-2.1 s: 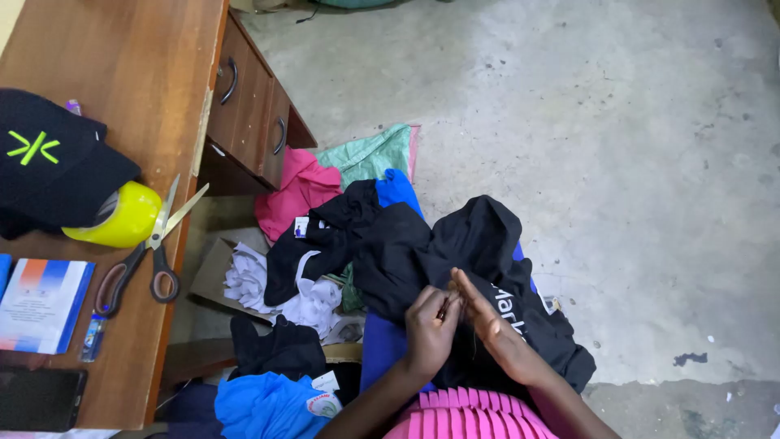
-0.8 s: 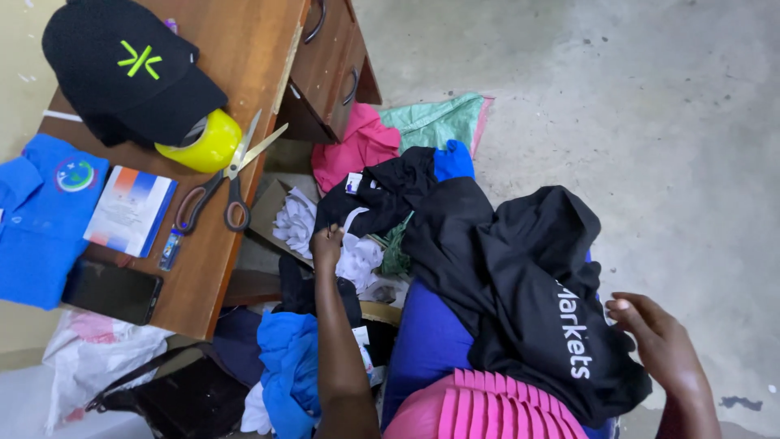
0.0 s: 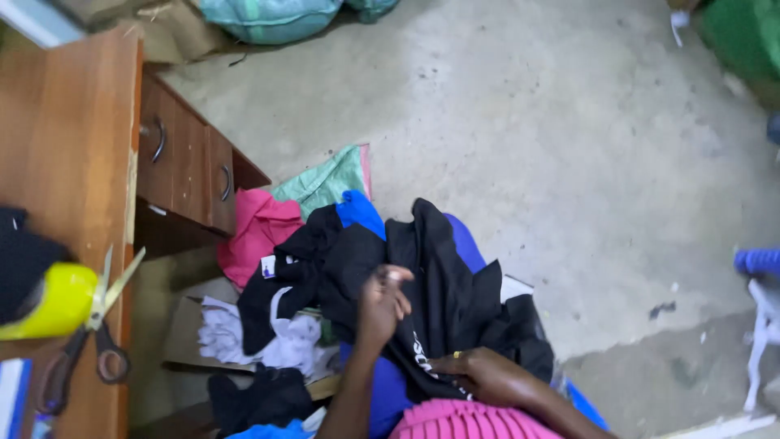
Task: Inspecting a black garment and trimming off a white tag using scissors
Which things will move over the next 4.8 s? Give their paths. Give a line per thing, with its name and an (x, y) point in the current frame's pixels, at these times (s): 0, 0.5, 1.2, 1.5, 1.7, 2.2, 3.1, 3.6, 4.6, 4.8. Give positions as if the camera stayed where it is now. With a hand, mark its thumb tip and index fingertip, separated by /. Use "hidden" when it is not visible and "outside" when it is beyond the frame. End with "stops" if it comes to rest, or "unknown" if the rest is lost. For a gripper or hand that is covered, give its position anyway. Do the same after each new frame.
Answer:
black polo shirt with white lettering: (433, 299) (431, 296) (433, 287) (428, 279) (427, 278) (432, 281) (447, 290) (441, 295) (391, 276) (385, 263)
small thread snips: (385, 279) hidden hidden hidden hidden hidden hidden (397, 324) (290, 261) (288, 257)
left hand: (395, 272)/(409, 279) (408, 282)/(396, 291) (338, 375)/(327, 392) (363, 269)/(370, 245) (450, 292)/(462, 281) (503, 374)/(514, 374) (463, 302)/(456, 290) (415, 305)/(414, 304) (308, 253)/(313, 248) (298, 275)/(299, 271)
right hand: (454, 378)/(423, 367) (428, 355)/(424, 318) (559, 257)/(503, 268) (497, 268)/(483, 280) (503, 258)/(488, 280) (489, 280)/(480, 279) (486, 304)/(483, 290) (510, 302)/(509, 302) (416, 301)/(407, 295) (415, 305)/(408, 292)

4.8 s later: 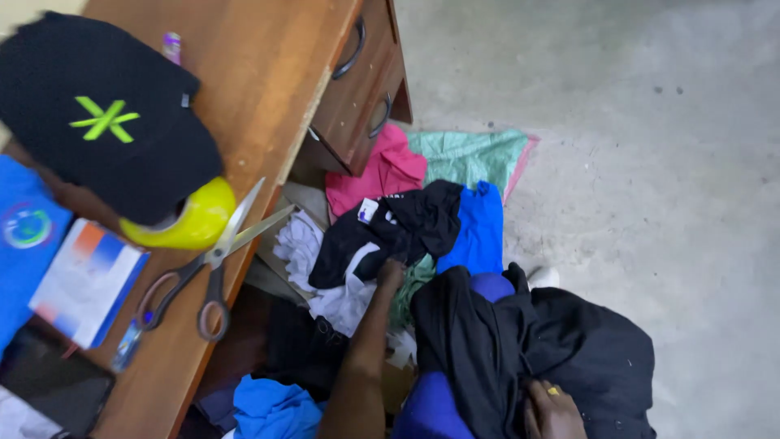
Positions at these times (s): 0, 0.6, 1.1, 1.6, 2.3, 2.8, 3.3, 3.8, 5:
black polo shirt with white lettering: (536, 360) (545, 359) (585, 392) outside stops
black polo shirt with white lettering: (388, 229) (424, 228) (443, 168) (439, 301) outside outside (519, 396) (527, 400) (541, 413)
small thread snips: (423, 272) (425, 260) (427, 248) (447, 407) outside outside hidden hidden outside
left hand: (406, 268)/(408, 263) (387, 207)/(397, 205) (436, 259)/(447, 257) (491, 428)/(494, 412) outside outside outside outside outside
right hand: (528, 401)/(526, 381) (532, 387)/(529, 375) (555, 369)/(549, 354) (543, 357)/(566, 326) outside outside outside outside outside

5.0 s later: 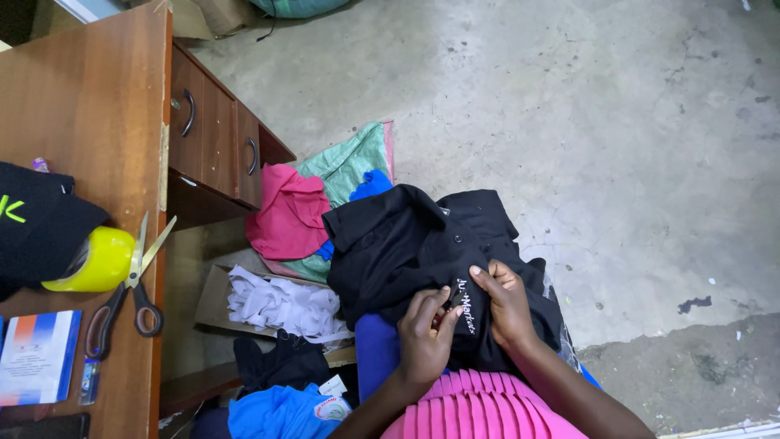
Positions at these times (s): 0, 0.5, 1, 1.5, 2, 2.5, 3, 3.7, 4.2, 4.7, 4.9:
left hand: (458, 308)/(449, 293) (461, 310)/(455, 298) (457, 311)/(456, 299) (454, 307)/(454, 297) (446, 299)/(444, 290) (447, 298)/(442, 288) (463, 347)/(472, 344) (473, 355)/(492, 338) (445, 310)/(440, 281) stops
right hand: (473, 270)/(496, 287) (470, 271)/(489, 287) (464, 271)/(479, 283) (466, 271)/(495, 292) (469, 269)/(490, 287) (466, 272)/(484, 281) (480, 284)/(468, 283) (478, 255)/(477, 245) (466, 269)/(475, 270) (465, 274)/(478, 278) (465, 275)/(479, 279)

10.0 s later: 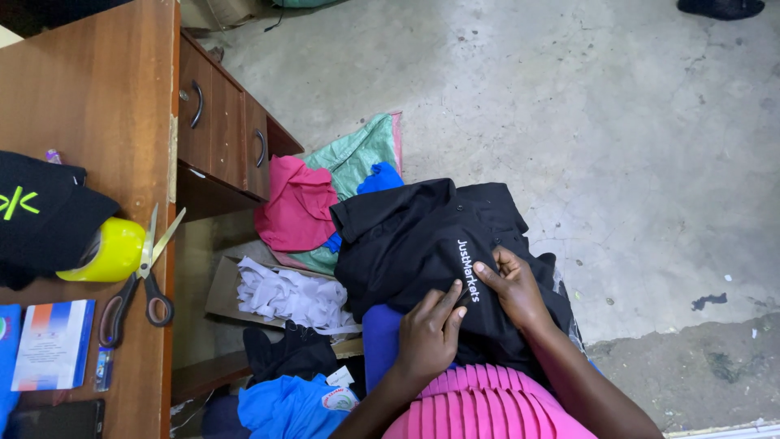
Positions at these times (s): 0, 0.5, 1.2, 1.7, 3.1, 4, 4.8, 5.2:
black polo shirt with white lettering: (434, 259) (435, 259) (435, 259) (435, 259) (448, 275) (450, 270) (473, 269) (473, 271)
small thread snips: (461, 296) (463, 294) (463, 295) (463, 293) (550, 350) (390, 279) (477, 303) (461, 274)
left hand: (460, 310)/(460, 281) (460, 307)/(461, 279) (461, 303)/(462, 280) (460, 302)/(460, 280) (559, 372)/(568, 363) (408, 281)/(424, 271) (489, 305)/(495, 311) (470, 284)/(468, 277)
right hand: (476, 264)/(495, 270) (476, 263)/(495, 272) (476, 264)/(498, 273) (475, 266)/(497, 271) (536, 214)/(522, 196) (521, 266)/(523, 251) (497, 302)/(507, 293) (508, 289)/(513, 289)

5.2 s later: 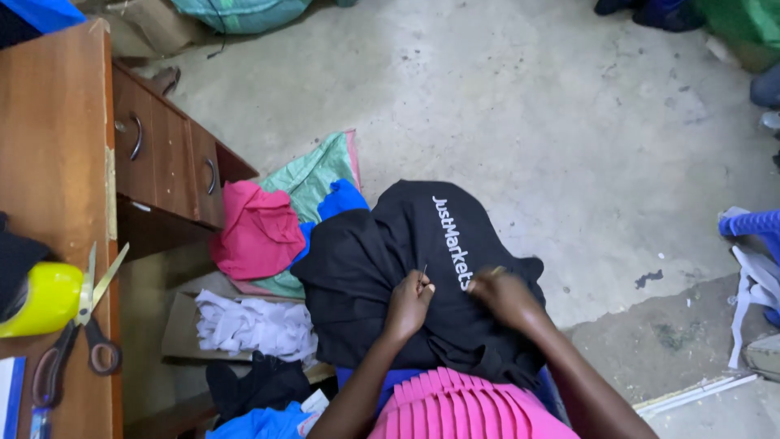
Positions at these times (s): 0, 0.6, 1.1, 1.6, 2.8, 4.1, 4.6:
small thread snips: (422, 279) (449, 306) (433, 298) stops
left hand: (431, 287)/(429, 281) (463, 317)/(455, 308) (433, 309)/(430, 281) (429, 313)/(431, 289) stops
right hand: (466, 288)/(471, 287) (471, 257)/(473, 262) (458, 276)/(465, 279) stops

